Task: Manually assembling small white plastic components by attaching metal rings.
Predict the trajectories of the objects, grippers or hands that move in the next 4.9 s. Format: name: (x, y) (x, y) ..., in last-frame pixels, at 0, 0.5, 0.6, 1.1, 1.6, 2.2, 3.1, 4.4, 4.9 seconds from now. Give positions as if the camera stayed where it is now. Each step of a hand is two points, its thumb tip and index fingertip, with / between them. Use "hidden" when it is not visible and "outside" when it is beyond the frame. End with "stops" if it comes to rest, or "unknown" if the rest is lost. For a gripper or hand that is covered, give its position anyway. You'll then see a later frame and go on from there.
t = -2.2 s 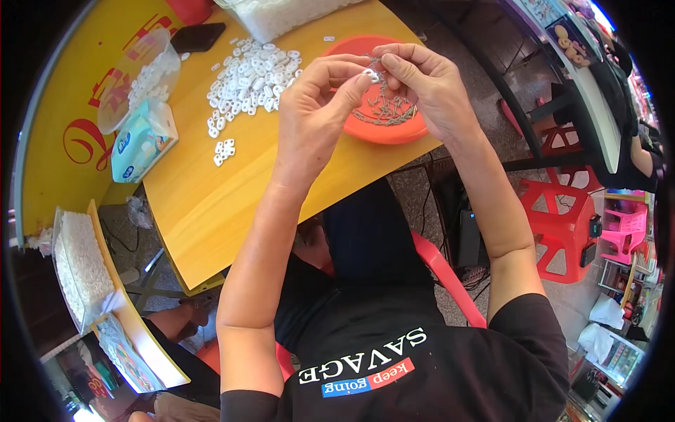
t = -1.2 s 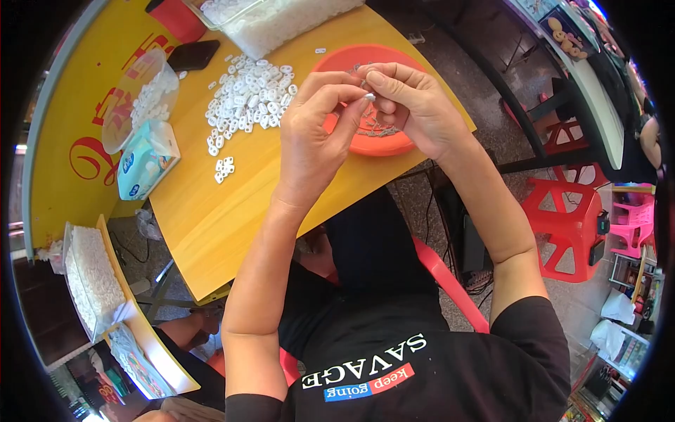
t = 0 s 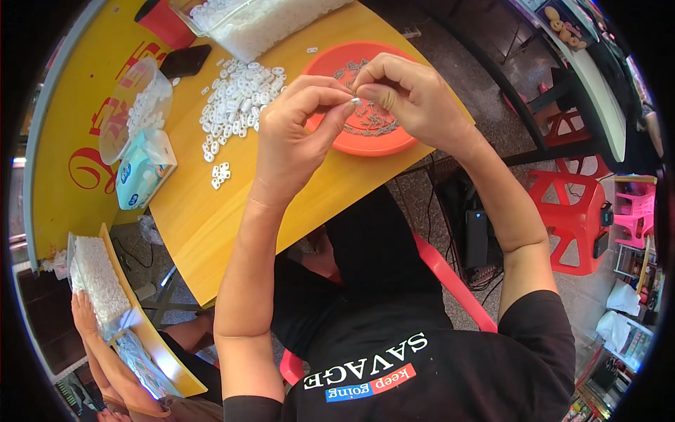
white plastic two-hole piece: (355, 101) (340, 97) (336, 102) (288, 153) hidden hidden hidden hidden (282, 141)
small metal ring: (354, 95) (356, 76) (358, 76) hidden hidden (348, 106) (355, 78) hidden (297, 157)
left hand: (352, 108)/(348, 100) (336, 97)/(341, 97) (330, 101)/(333, 102) (283, 156)/(274, 156) (354, 105)/(352, 94) (331, 97)/(345, 109) (344, 74)/(348, 82) (297, 140)/(296, 132) (279, 146)/(282, 138)
right hand: (364, 89)/(363, 85) (370, 85)/(365, 78) (375, 78)/(366, 74) (377, 77)/(363, 78) (370, 83)/(355, 87) (360, 100)/(356, 97) (371, 76)/(367, 74) (332, 121)/(328, 115) (304, 158)/(305, 154)

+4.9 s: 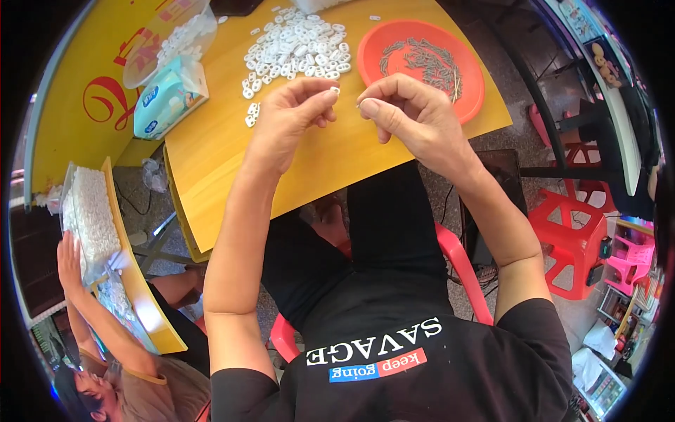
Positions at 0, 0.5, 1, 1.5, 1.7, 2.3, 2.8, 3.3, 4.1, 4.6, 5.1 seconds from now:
white plastic two-hole piece: (334, 91) (304, 117) (309, 122) (300, 112) (295, 117) (306, 113) (301, 118) stops
small metal ring: (358, 103) (322, 110) (312, 99) (303, 89) (310, 100) (306, 108) (305, 113) stops
left hand: (331, 93)/(334, 88) (292, 118)/(301, 107) (295, 115)/(309, 118) (293, 117)/(301, 112) (287, 121)/(294, 116) (307, 127)/(300, 115) (291, 122)/(297, 114) (292, 121)/(299, 118) unknown
right hand: (367, 105)/(364, 103) (334, 111)/(325, 110) (311, 109)/(311, 99) (311, 95)/(311, 91) (323, 97)/(315, 98) (312, 103)/(311, 105) (315, 107)/(309, 107) (316, 109)/(312, 111) (316, 109)/(314, 112) (315, 110)/(313, 112) (312, 112)/(310, 117)

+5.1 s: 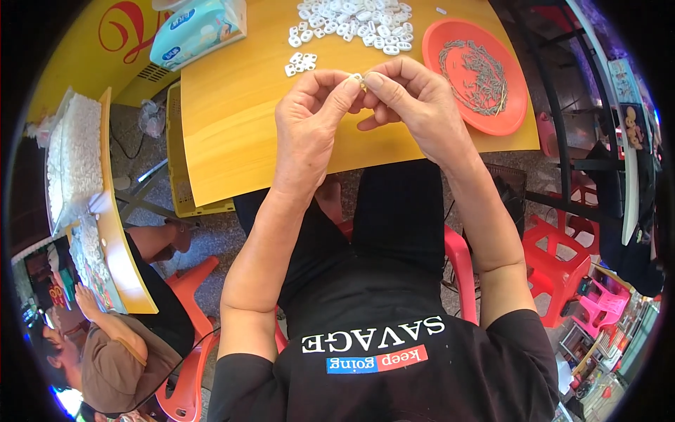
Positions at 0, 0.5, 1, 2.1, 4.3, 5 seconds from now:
white plastic two-hole piece: (359, 80) (344, 83) (347, 89) (277, 91) (338, 82) (334, 84)
white plastic two-hole piece: hidden hidden hidden hidden (352, 69) (339, 78)
small metal ring: (363, 82) (355, 80) (355, 89) (283, 84) (345, 79) hidden
left hand: (351, 81)/(351, 80) (338, 85)/(344, 86) (344, 94)/(345, 91) (271, 98)/(274, 91) (335, 85)/(337, 85) (332, 87)/(338, 87)
right hand: (375, 78)/(366, 83) (370, 83)/(367, 68) (365, 90)/(367, 89) (353, 21)/(350, 19) (368, 70)/(359, 64) (351, 84)/(345, 69)

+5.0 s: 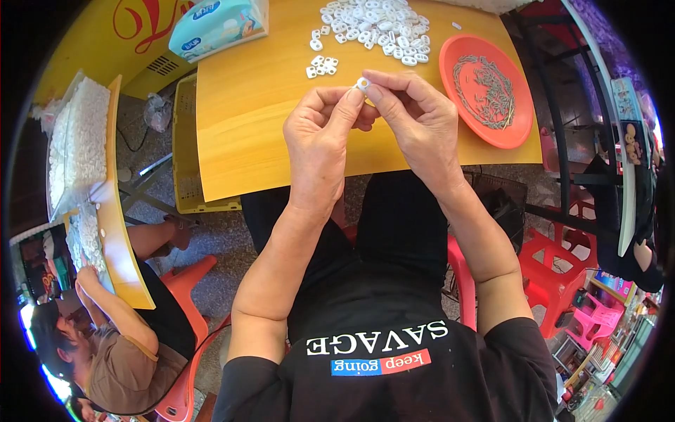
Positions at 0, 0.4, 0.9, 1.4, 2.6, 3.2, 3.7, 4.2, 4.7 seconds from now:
white plastic two-hole piece: (358, 89) (355, 94) (344, 115) (247, 106) hidden hidden hidden hidden hidden
white plastic two-hole piece: (363, 83) (361, 87) (344, 111) (247, 103) hidden hidden hidden hidden hidden
white plastic two-hole piece: (331, 62) (331, 62) (331, 62) (331, 62) (336, 63) (385, 115) (385, 119) (375, 111) (372, 108)
left hand: (357, 91)/(361, 92) (340, 95)/(347, 88) (347, 120)/(372, 109) (244, 107)/(257, 85) (302, 104)/(300, 88) (374, 118)/(376, 113) (376, 122)/(376, 115) (369, 110)/(370, 108) (367, 109)/(365, 106)
right hand: (375, 90)/(368, 75) (377, 88)/(363, 68) (365, 112)/(358, 61) (391, 99)/(378, 66) (346, 67)/(347, 62) (405, 117)/(409, 110) (475, 77)/(477, 73) (474, 74)/(480, 73) (402, 93)/(392, 90)

